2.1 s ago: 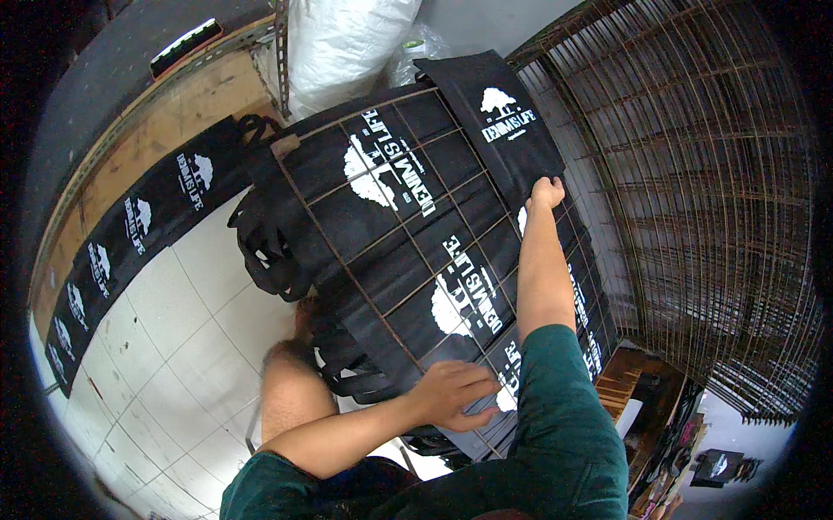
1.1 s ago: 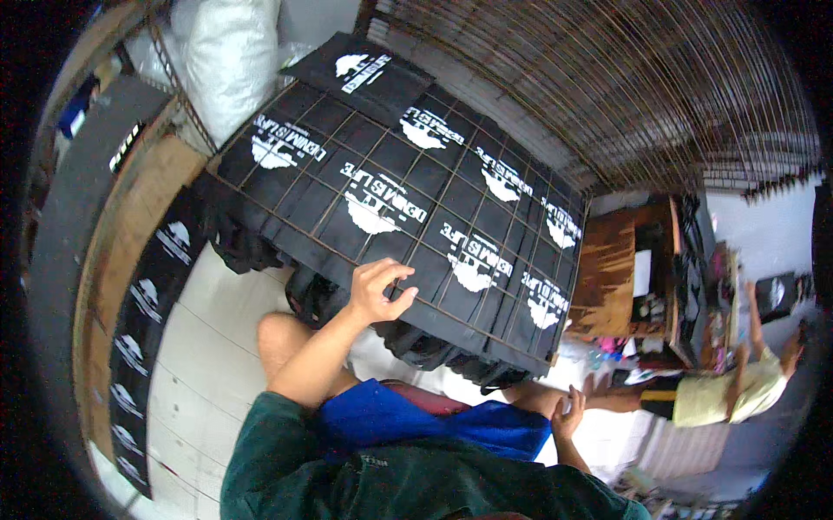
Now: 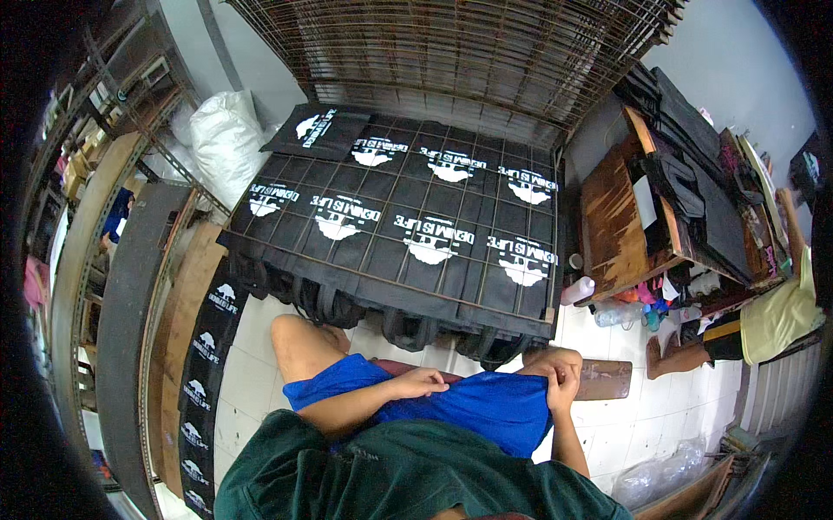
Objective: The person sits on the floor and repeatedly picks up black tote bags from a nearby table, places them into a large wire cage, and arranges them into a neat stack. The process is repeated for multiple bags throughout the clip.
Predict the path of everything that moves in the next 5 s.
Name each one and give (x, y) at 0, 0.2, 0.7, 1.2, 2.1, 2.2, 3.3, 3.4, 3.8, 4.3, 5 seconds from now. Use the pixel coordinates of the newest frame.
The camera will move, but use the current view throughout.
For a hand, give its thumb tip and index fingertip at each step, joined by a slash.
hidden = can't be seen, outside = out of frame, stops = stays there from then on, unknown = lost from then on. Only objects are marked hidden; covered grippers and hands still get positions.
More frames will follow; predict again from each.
black tote bag with white tree logo: hidden hidden hidden hidden (717, 174) (708, 175) (339, 312) (329, 304) (257, 181) (275, 188) (283, 181)
left hand: (447, 388)/(443, 388) (447, 386)/(443, 386) (444, 382)/(440, 381) (438, 384)/(435, 383) (438, 388)/(431, 386) (460, 384)/(448, 379) (269, 314)/(261, 245) (249, 304)/(248, 236) (187, 191)/(194, 173) (220, 196)/(211, 186) (222, 192)/(206, 190)
right hand: (552, 371)/(557, 366) (553, 369)/(558, 365) (553, 367)/(556, 362) (686, 287)/(689, 279) (727, 200)/(727, 196) (747, 189)/(748, 189) (502, 284)/(462, 281) (476, 280)/(450, 272) (338, 194)/(352, 159) (313, 221)/(329, 201) (321, 218)/(339, 202)

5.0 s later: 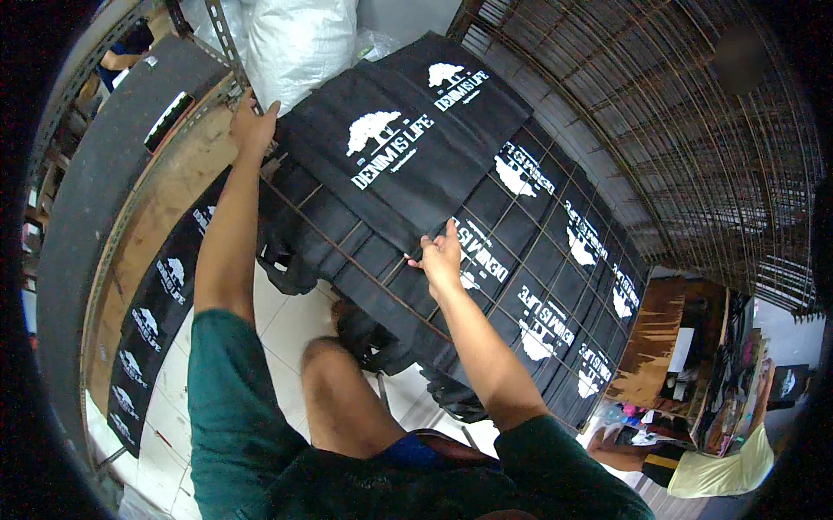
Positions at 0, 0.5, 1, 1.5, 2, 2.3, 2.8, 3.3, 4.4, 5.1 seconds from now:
black tote bag with white tree logo: hidden hidden hidden hidden hidden hidden (729, 374) (730, 479) (674, 444) (600, 467)
left hand: (275, 107)/(250, 92) (403, 414)/(400, 395) (398, 385)/(391, 364) (483, 482)/(479, 465) (463, 447)/(460, 439) (463, 449)/(461, 441) (460, 450)/(455, 442) (635, 405)/(622, 390) (683, 417)/(692, 397) outside/(571, 469)
right hand: (424, 239)/(451, 222) (430, 249)/(455, 228) (555, 402)/(564, 388) (529, 433)/(535, 425) (569, 440)/(576, 432) (687, 450)/(691, 441) (724, 402)/(726, 401) unknown

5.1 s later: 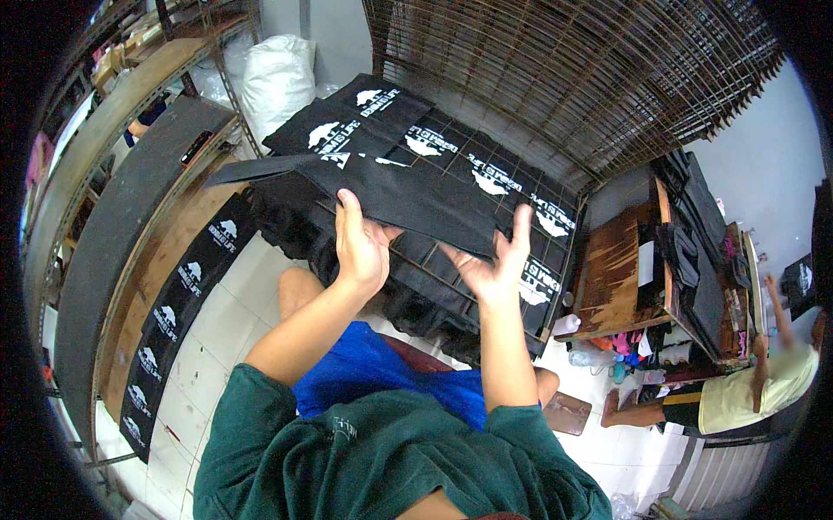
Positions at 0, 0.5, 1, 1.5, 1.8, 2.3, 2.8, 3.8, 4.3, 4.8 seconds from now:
black tote bag with white tree logo: (410, 195) (449, 266) (479, 105) (437, 141) (434, 135) (433, 136) (435, 136) (458, 131) (444, 131) (445, 132)
left hand: (339, 191)/(366, 173) (318, 232)/(347, 224) (399, 68)/(400, 56) (380, 127)/(376, 119) (378, 126)/(370, 117) (375, 127)/(369, 119) (377, 124)/(371, 110) (506, 170)/(519, 163) (497, 169)/(503, 166) (509, 175)/(494, 163)
right hand: (532, 207)/(470, 196) (568, 275)/(589, 218) (582, 138)/(567, 128) (508, 177)/(509, 180) (499, 172)/(527, 188) (508, 168)/(515, 178) (538, 189)/(550, 194) (688, 294)/(702, 285) (695, 302)/(704, 296) (693, 297)/(699, 288)

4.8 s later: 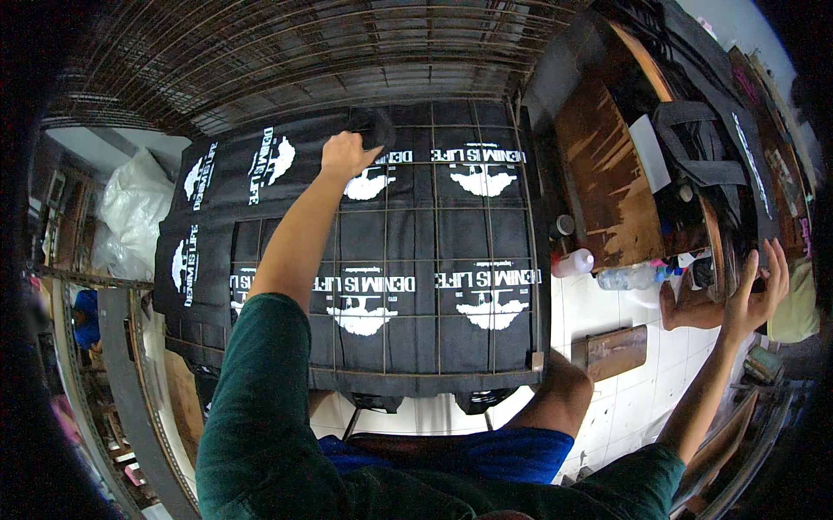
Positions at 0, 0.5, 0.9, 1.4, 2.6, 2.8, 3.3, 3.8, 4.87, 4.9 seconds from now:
black tote bag with white tree logo: (748, 166) hidden hidden hidden (771, 183) (788, 257) hidden (467, 503) (383, 144) (382, 145)
left hand: (381, 151)/(354, 147) (373, 149)/(346, 134) (297, 190)/(271, 180) (255, 193)/(240, 202) (312, 356)/(294, 339) (420, 405)/(417, 380) (462, 465)/(609, 468) (332, 483)/(351, 420) (309, 191)/(301, 180) (308, 191)/(302, 182)
right hand: (759, 256)/(768, 239) (403, 164)/(412, 154) (392, 144)/(416, 140) (406, 157)/(417, 143) (757, 222)/(761, 206) unknown

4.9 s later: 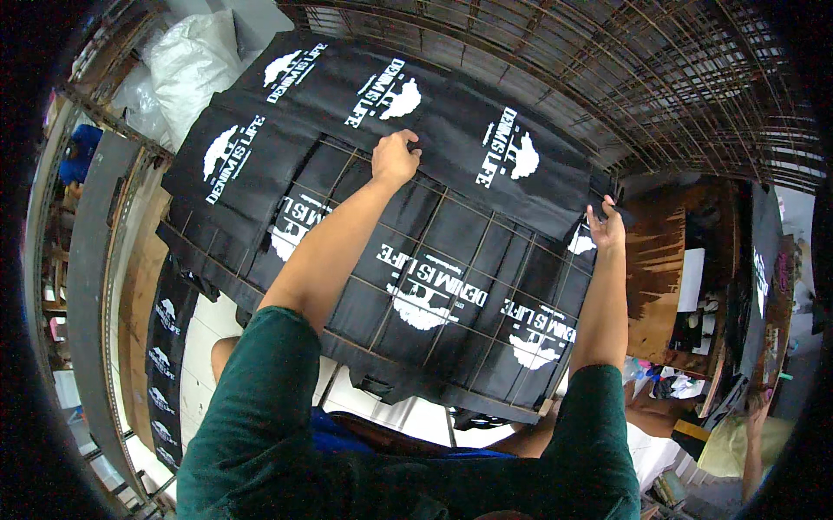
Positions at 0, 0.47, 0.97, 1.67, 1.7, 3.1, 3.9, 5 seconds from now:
black tote bag with white tree logo: (761, 279) (761, 279) (761, 279) (761, 314) (761, 312) outside (365, 256) (312, 203)
left hand: (416, 152)/(413, 138) (405, 154)/(400, 142) (404, 155)/(394, 131) (390, 419)/(384, 392) (389, 424)/(382, 398) unknown
right hand: (604, 201)/(606, 195) (607, 206)/(603, 209) (620, 240)/(629, 244) (726, 384)/(743, 371) (723, 380)/(740, 364) outside/(542, 496) (651, 427)/(657, 418) (487, 279)/(476, 258)

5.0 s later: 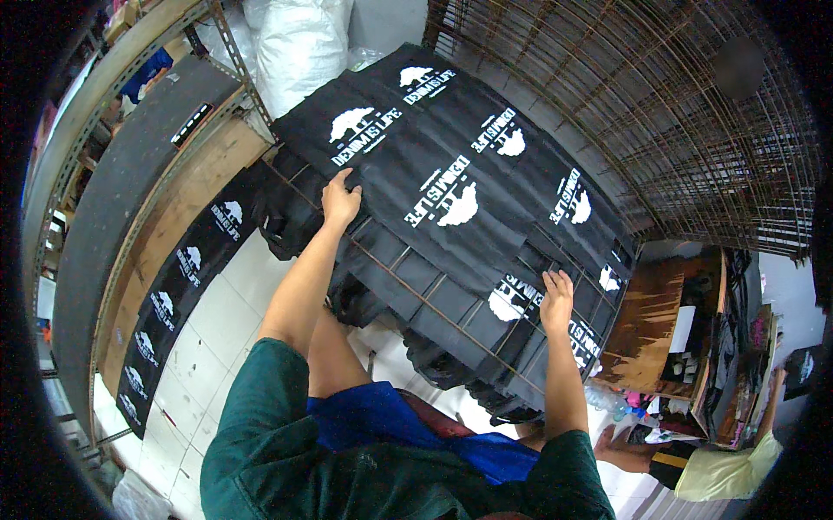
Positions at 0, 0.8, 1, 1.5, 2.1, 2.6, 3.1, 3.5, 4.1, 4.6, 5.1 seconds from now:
black tote bag with white tree logo: hidden hidden hidden hidden (753, 374) (728, 376) (720, 460) (692, 456) (721, 451) (623, 336) (602, 297)
left hand: (358, 189)/(349, 171) (349, 187)/(341, 172) (352, 187)/(341, 169) (390, 327)/(377, 291) (422, 406)/(421, 385) (466, 427)/(468, 401) (616, 392)/(630, 324) (678, 429)/(685, 412) unknown
right hand: (552, 292)/(547, 274) (544, 295)/(543, 274) (540, 300)/(543, 277) (636, 380)/(658, 365) (728, 438)/(719, 411) (765, 390)/(772, 379) unknown

